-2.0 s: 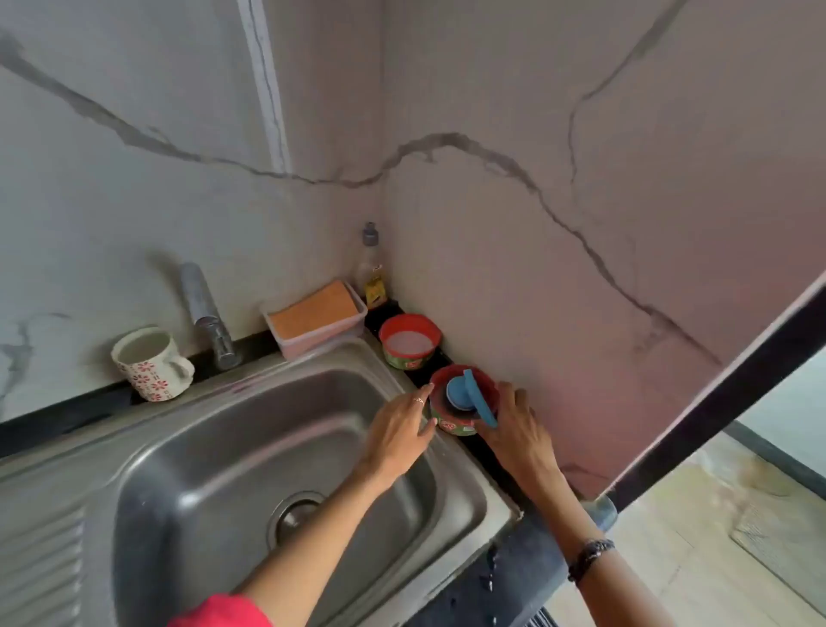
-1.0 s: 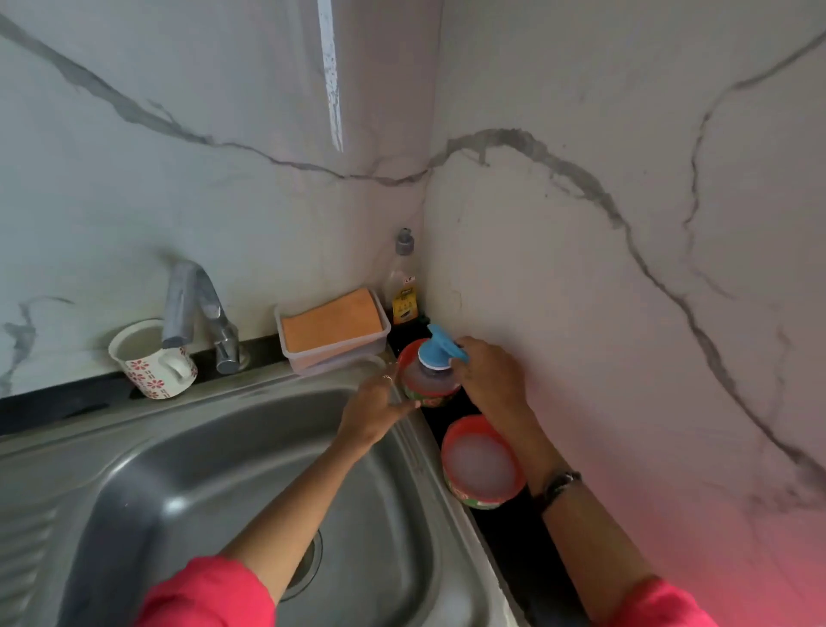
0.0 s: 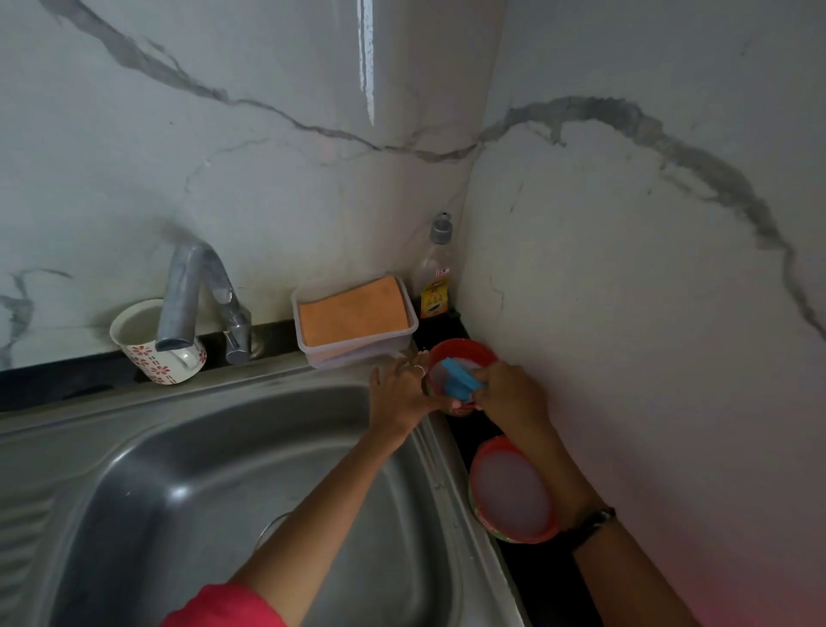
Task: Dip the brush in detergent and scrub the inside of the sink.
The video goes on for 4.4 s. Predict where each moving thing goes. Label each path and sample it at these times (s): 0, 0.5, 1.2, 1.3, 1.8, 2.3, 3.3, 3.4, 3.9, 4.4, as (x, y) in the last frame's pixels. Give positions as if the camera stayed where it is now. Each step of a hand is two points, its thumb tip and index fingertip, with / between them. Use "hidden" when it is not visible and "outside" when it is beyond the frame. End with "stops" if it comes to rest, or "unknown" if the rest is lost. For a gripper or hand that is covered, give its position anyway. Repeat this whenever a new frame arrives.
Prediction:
blue dish brush: (462, 380) (448, 358) (291, 471) (319, 460) (325, 470) (306, 463) (213, 512) (282, 490) (190, 514) (173, 515)
left hand: (469, 399)/(428, 349) (422, 427)/(383, 365) (109, 618)/(115, 555) (96, 610)/(100, 554) (83, 583)/(108, 551) (80, 582)/(106, 548) (75, 583)/(105, 538) (77, 586)/(108, 540) (80, 579)/(105, 518) (78, 579)/(102, 511)
right hand: (480, 388)/(472, 380) (458, 373)/(459, 340) (302, 487)/(305, 487) (323, 476)/(327, 481) (321, 491)/(332, 491) (303, 484)/(315, 488) (213, 528)/(235, 532) (273, 512)/(287, 514) (185, 531)/(209, 536) (177, 530)/(199, 524)

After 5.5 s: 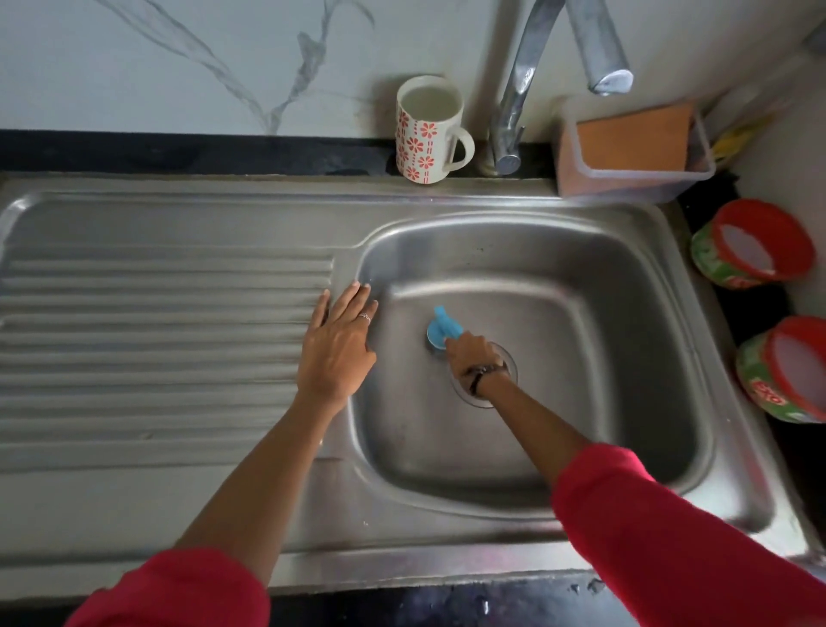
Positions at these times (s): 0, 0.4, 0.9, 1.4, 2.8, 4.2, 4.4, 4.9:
blue dish brush: (445, 330) (434, 352) (410, 390) (492, 427) (553, 454) (543, 353) (552, 316) (566, 299)
left hand: (359, 333)/(373, 287) (360, 335)/(375, 289) (360, 332)/(376, 285) (373, 354)/(395, 316) (455, 519)/(446, 487) (550, 512)/(545, 486) stops
right hand: (454, 340)/(461, 346) (445, 361)/(451, 363) (423, 396)/(434, 400) (501, 432)/(514, 431) (547, 448)/(559, 435) (545, 358)/(553, 355) (555, 320)/(565, 322) (568, 306)/(572, 300)

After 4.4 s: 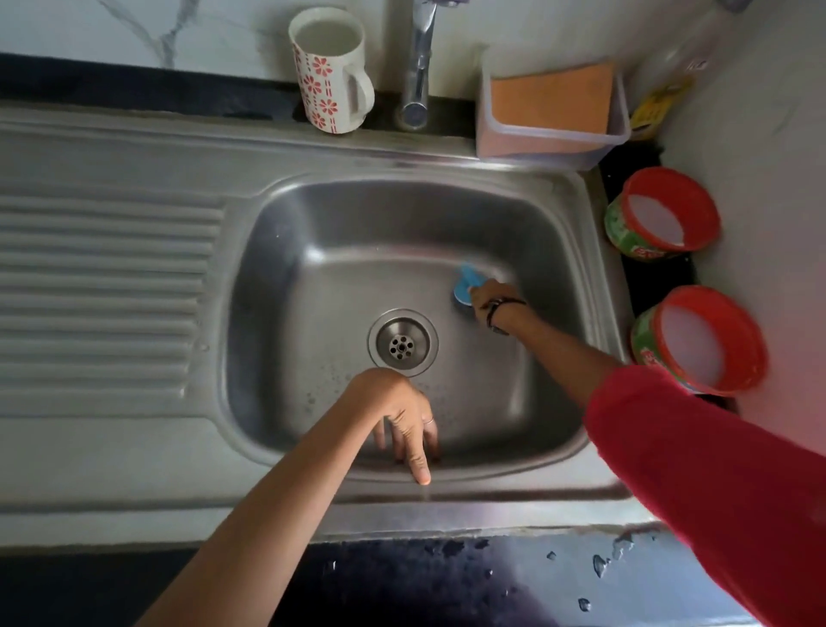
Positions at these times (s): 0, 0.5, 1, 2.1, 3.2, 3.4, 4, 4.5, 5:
blue dish brush: (471, 284) (489, 270) (492, 337) (705, 171) (553, 232) (423, 325) (399, 338) (393, 354) (405, 340)
left hand: (427, 475)/(435, 448) (427, 477)/(436, 452) (426, 478)/(435, 453) (536, 276)/(536, 272) (416, 280)/(427, 244) (285, 345)/(302, 309) (269, 361)/(278, 334) (266, 360)/(275, 338) (263, 356)/(272, 342)
right hand: (471, 288)/(486, 293) (488, 275)/(498, 271) (491, 336)/(506, 343) (716, 180)/(700, 209) (554, 252)/(552, 250) (436, 322)/(443, 337) (411, 343)/(418, 329) (409, 357)/(412, 343) (412, 346)/(422, 336)

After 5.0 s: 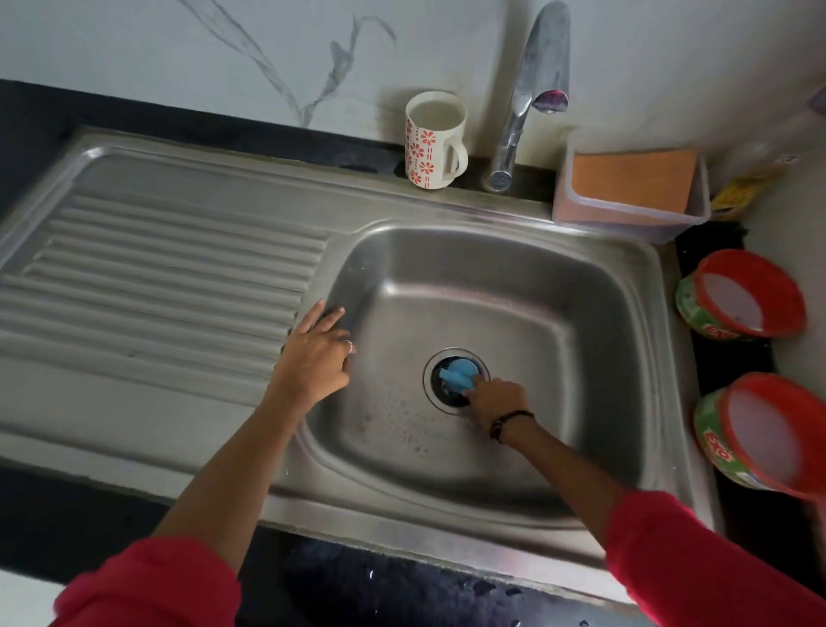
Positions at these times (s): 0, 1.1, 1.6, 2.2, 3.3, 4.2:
blue dish brush: (460, 378) (439, 370) (386, 316) (390, 295) (375, 298) (384, 287)
left hand: (334, 370)/(344, 358) (338, 358)/(348, 346) (336, 371)/(350, 355) (336, 339)/(355, 343) (316, 329)/(332, 286) (326, 312)/(333, 280)
right hand: (466, 384)/(476, 377) (434, 382)/(447, 386) (387, 322)/(397, 330) (401, 290)/(387, 312) (386, 291)/(389, 320) (389, 285)/(389, 309)

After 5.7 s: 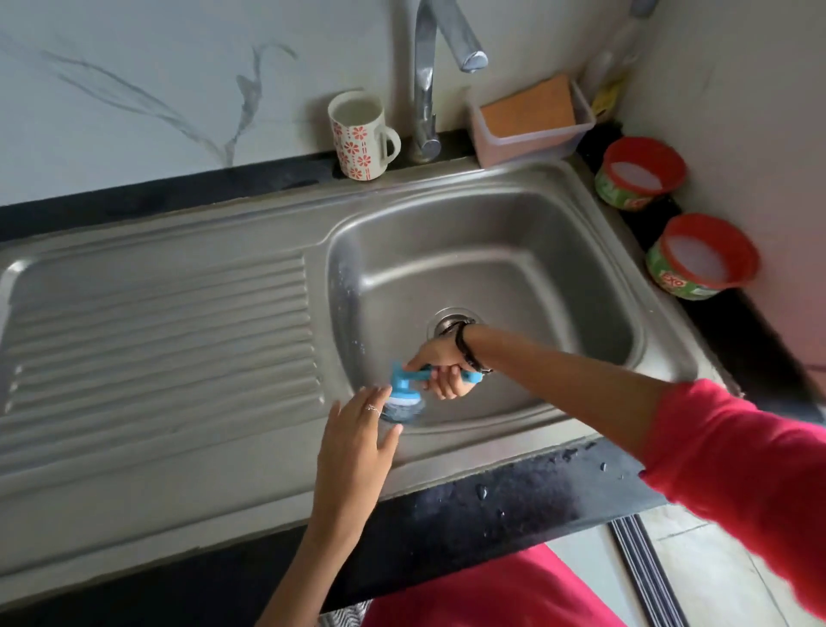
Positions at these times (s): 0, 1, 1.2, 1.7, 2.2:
blue dish brush: (410, 387) (451, 393) (479, 390) (430, 397) (402, 403)
left hand: (399, 437)/(388, 394) (429, 455)/(425, 440) (432, 461)/(434, 442) (427, 445)/(429, 434) (438, 452)/(437, 434)
right hand: (408, 379)/(432, 389) (457, 383)/(474, 401) (481, 381)/(500, 405) (434, 395)/(457, 391) (407, 401)/(427, 399)

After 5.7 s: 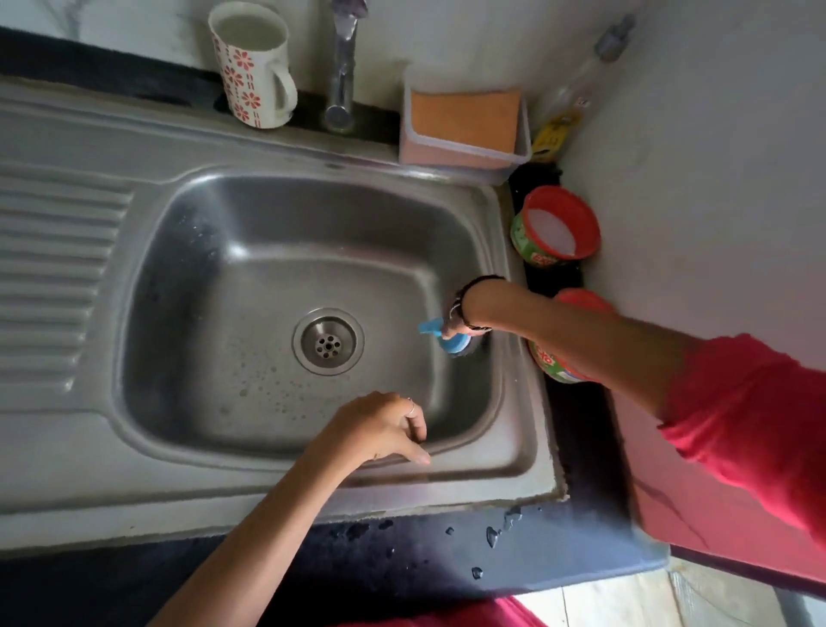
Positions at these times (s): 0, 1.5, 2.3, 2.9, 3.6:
blue dish brush: (448, 336) (558, 208) hidden hidden (427, 392)
left hand: (432, 460)/(424, 436) (540, 274)/(541, 223) (432, 444)/(419, 427) (413, 461)/(404, 438) (414, 459)/(405, 438)
right hand: (446, 320)/(461, 320) (557, 207)/(564, 219) (439, 292)/(436, 293) (432, 310)/(429, 312) (431, 381)/(443, 380)

